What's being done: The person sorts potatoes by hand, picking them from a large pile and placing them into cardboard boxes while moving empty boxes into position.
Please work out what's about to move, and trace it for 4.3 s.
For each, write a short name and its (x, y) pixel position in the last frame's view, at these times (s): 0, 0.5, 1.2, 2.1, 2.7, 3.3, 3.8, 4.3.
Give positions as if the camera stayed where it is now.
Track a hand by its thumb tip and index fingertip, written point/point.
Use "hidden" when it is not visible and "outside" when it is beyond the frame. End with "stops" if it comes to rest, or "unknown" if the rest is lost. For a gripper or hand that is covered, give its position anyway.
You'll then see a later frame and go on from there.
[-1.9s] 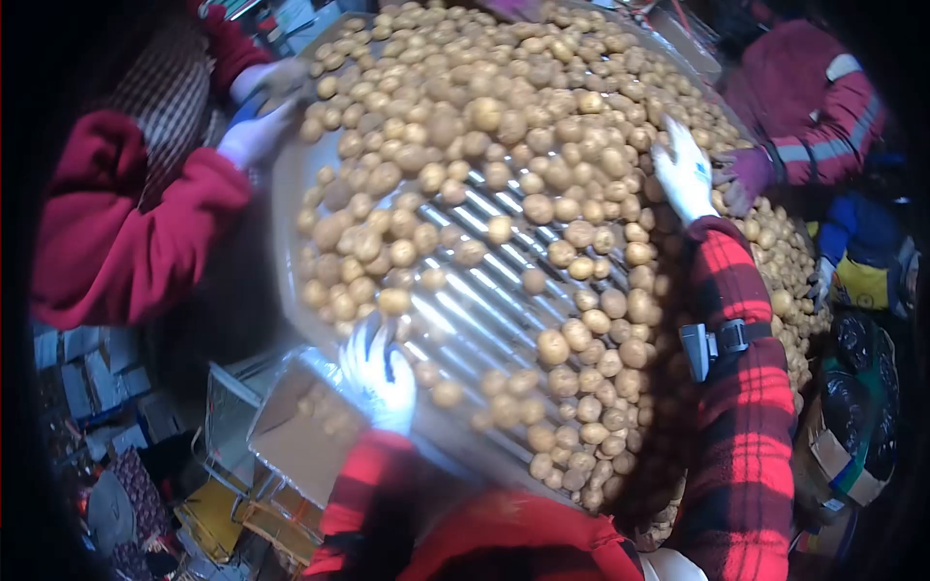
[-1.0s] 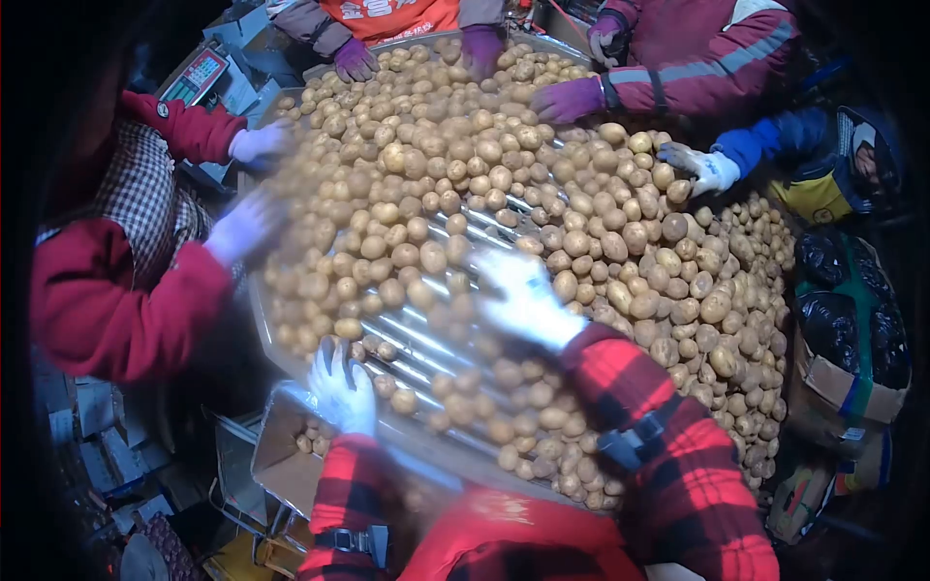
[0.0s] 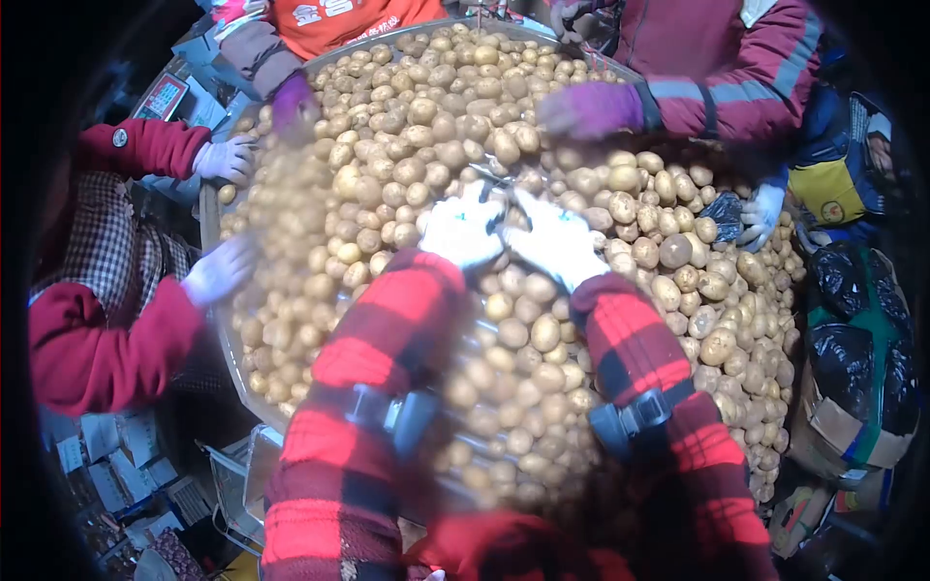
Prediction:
handful of potatoes: hidden hidden hidden (462, 493) (405, 512) hidden hidden hidden
left hand: (497, 232)/(498, 202) (380, 371)/(381, 327) (410, 432)/(402, 398) (452, 475)/(485, 448) (411, 518)/(415, 499) (363, 496)/(356, 477) (393, 458)/(385, 436) (409, 428)/(427, 400)
right hand: (506, 227)/(520, 186) (381, 393)/(376, 344) (505, 413)/(499, 388) (478, 366)/(460, 335) (451, 529)/(426, 507) (372, 357)/(363, 311) (500, 293)/(500, 257) (428, 343)/(420, 319)

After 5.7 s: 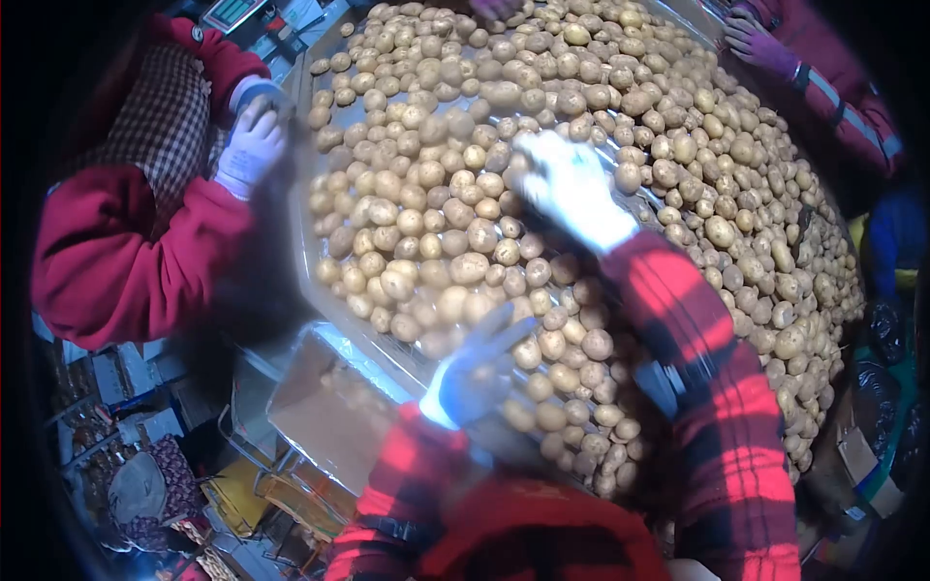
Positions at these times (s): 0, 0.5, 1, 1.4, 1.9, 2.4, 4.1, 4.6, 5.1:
handful of small potatoes: hidden (462, 388) (470, 388) (481, 379) (473, 358) (499, 330) (479, 363) (488, 369) (414, 489)
left hand: (487, 335)/(510, 310) (463, 366)/(486, 352) (454, 351)/(468, 361) (465, 343)/(495, 320) (445, 325)/(490, 306) (473, 299)/(515, 290) (423, 366)/(401, 352) (481, 352)/(508, 337) (388, 467)/(385, 458)
right hand: (522, 186)/(516, 172) (493, 288)/(489, 275) (505, 227)/(504, 221) (527, 333)/(522, 303) (536, 244)/(534, 209) (564, 247)/(562, 224) (384, 451)/(356, 422) (607, 223)/(610, 196) (436, 447)/(405, 430)

